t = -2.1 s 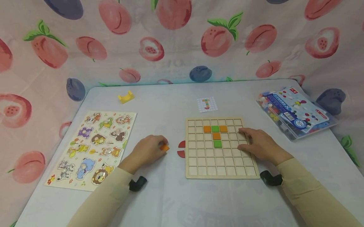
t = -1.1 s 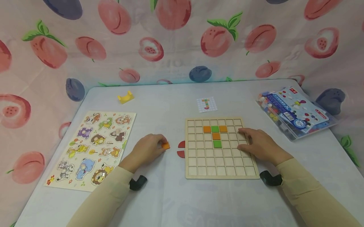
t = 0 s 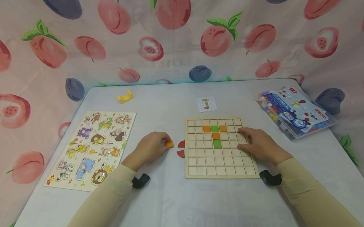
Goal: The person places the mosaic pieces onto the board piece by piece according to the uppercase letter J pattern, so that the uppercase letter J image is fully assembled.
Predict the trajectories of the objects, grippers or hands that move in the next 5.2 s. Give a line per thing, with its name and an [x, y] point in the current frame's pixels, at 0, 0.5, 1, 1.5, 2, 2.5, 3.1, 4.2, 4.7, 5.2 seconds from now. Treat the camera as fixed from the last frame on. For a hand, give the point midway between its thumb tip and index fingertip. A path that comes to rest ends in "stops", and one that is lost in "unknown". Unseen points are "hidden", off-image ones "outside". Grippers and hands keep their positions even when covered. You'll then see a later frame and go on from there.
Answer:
orange square mosaic tile: [169, 144] [173, 143] [178, 142] [185, 143] [193, 145] [201, 148] [209, 151] [214, 151] stops
left hand: [170, 145] [174, 143] [179, 142] [186, 144] [193, 145] [202, 148] [210, 151] [214, 151] stops

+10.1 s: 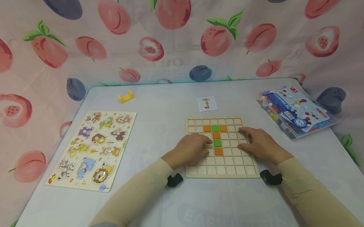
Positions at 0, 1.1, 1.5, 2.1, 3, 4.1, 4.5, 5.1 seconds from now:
left hand: [210, 148] [186, 141] [180, 141] [180, 142] [179, 143] [174, 146] [178, 148] [182, 147]

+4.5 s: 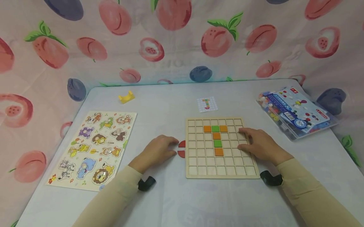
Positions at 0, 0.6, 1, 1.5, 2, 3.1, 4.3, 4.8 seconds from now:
red quarter-circle mosaic tile: [182, 154] [182, 154] [182, 154] [182, 154] [184, 155] hidden hidden [173, 151]
left hand: [178, 148] [182, 148] [184, 147] [186, 147] [186, 146] [187, 149] [178, 149] [175, 150]

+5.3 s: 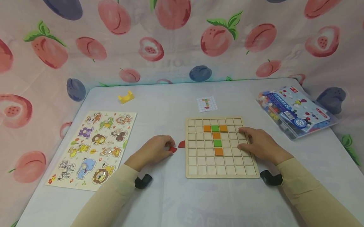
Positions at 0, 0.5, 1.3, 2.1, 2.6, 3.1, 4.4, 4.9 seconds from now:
red quarter-circle mosaic tile: [173, 149] [177, 150] [190, 152] [198, 153] [204, 153] [208, 153] [211, 154] [212, 154]
left hand: [174, 150] [179, 151] [191, 153] [199, 155] [205, 154] [210, 154] [213, 155] [213, 156]

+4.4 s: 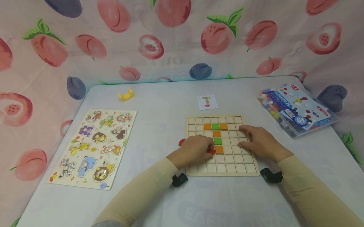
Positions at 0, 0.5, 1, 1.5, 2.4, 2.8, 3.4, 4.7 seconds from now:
red quarter-circle mosaic tile: [212, 152] [212, 153] [214, 154] [217, 156] [218, 158] stops
left hand: [213, 153] [213, 154] [215, 156] [218, 158] [217, 158] [218, 159] [220, 159] [217, 155]

